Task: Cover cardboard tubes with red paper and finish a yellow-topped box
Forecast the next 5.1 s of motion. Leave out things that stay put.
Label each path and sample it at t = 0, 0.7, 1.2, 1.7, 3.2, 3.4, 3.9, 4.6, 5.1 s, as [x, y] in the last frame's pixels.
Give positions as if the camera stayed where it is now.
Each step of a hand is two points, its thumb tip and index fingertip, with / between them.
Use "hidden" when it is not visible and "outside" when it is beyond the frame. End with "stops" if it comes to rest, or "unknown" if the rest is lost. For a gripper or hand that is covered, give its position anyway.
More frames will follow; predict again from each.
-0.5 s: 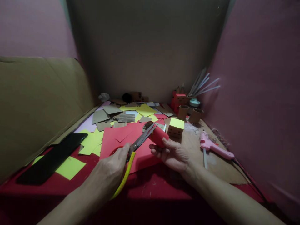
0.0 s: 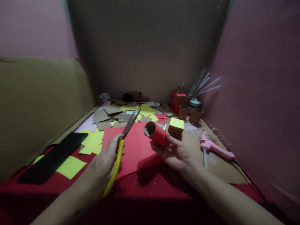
scissors with red and yellow handles: [126, 143] [119, 129] [124, 141] [129, 149] hidden [132, 150] [131, 151] [114, 131] [128, 135]
red paper-covered tube: [157, 134] [155, 135] [154, 135] [157, 134] [157, 134] [157, 135] [157, 134] [152, 136] [150, 140]
right hand: [166, 133]/[160, 132] [160, 141]/[153, 138] [164, 136]/[154, 136] [164, 136]/[155, 136] [161, 137]/[154, 136] [160, 138]/[154, 138] [158, 139]/[153, 138] [156, 143]/[153, 148] [161, 140]/[148, 142]

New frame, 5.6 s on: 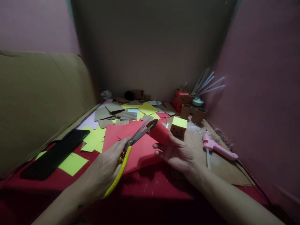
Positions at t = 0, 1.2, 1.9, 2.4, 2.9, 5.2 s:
scissors with red and yellow handles: [128, 146] [134, 151] [131, 147] [129, 144] [116, 125] [132, 131]
red paper-covered tube: [160, 133] [161, 132] [161, 133] [159, 132] [156, 137] [156, 147]
left hand: [127, 153]/[134, 142] [130, 162]/[136, 154] unknown
right hand: [169, 132]/[163, 131] [168, 134]/[161, 132] [167, 135]/[160, 133] [169, 134]/[161, 133] [168, 135]/[161, 134] [169, 144]/[159, 141]

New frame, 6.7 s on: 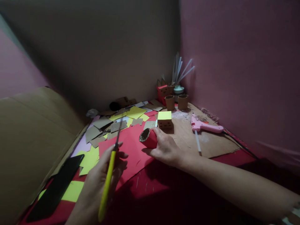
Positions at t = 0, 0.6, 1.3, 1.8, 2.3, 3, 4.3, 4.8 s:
scissors with red and yellow handles: [114, 152] [131, 135] [117, 133] [125, 134] [127, 153] [133, 154] hidden [128, 158]
red paper-covered tube: [149, 138] [147, 144] [142, 139] [146, 137] [151, 131] [150, 133] [147, 133] [147, 132]
left hand: [128, 160]/[122, 144] [144, 145]/[138, 133] [133, 140]/[126, 129] [140, 140]/[133, 129] [127, 159]/[131, 146] [130, 162]/[134, 154] unknown
right hand: [145, 150]/[147, 137] [145, 154]/[144, 137] [146, 140]/[146, 140] [147, 141]/[147, 139] [151, 133]/[153, 133] stops

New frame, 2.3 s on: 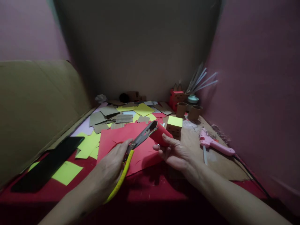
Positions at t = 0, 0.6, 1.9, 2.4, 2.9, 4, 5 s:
scissors with red and yellow handles: [131, 149] [135, 151] hidden [130, 155] hidden [121, 156] [128, 161]
left hand: [129, 156]/[136, 143] [130, 160]/[136, 152] unknown
right hand: [160, 135]/[161, 136] [160, 137]/[160, 137] [162, 137]/[163, 138] [161, 137]/[162, 139] [162, 135]/[163, 139] [167, 135]/[158, 136] [167, 132]/[162, 133]

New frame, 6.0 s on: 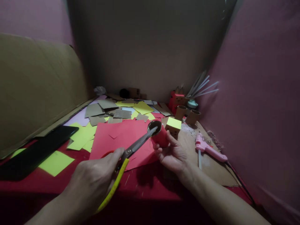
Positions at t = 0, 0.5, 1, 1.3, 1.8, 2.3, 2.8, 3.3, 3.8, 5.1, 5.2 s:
scissors with red and yellow handles: [125, 156] [104, 134] [101, 127] stops
red paper-covered tube: [158, 134] [161, 131] [160, 132] [162, 132] [157, 123] [152, 123] [151, 126] [151, 127] [149, 126] [180, 117] [180, 117]
left hand: [120, 163]/[127, 157] [103, 138]/[103, 131] [147, 134]/[147, 131] [152, 135]/[150, 141] [151, 126]/[149, 129] [145, 129]/[144, 129] [147, 133]/[147, 134] [148, 134]/[147, 135] [145, 130]/[145, 130] [147, 136]/[146, 138] [147, 136]/[146, 137]
right hand: [167, 131]/[163, 132] [170, 130]/[166, 131] [166, 131]/[157, 131] [166, 131]/[157, 130] [162, 131]/[158, 126] [157, 132]/[156, 128] [157, 134]/[157, 141] [154, 135]/[151, 136] [152, 139]/[151, 133] [177, 117]/[179, 109] [186, 107]/[186, 104]

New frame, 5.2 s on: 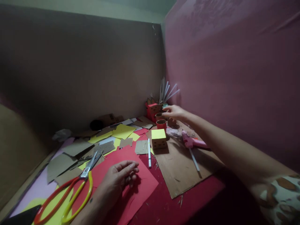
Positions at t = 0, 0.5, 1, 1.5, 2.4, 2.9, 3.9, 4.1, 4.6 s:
plain brown cardboard tube: [172, 120] [173, 119] [160, 132] [131, 162] [133, 163] [140, 155] [148, 148] [148, 148] [146, 151]
left hand: [137, 164]/[137, 166] [131, 162]/[131, 165] [132, 162]/[135, 165] [135, 175]/[138, 152] [134, 161]/[136, 153] unknown
right hand: [162, 115]/[161, 112] [172, 119]/[170, 117] unknown

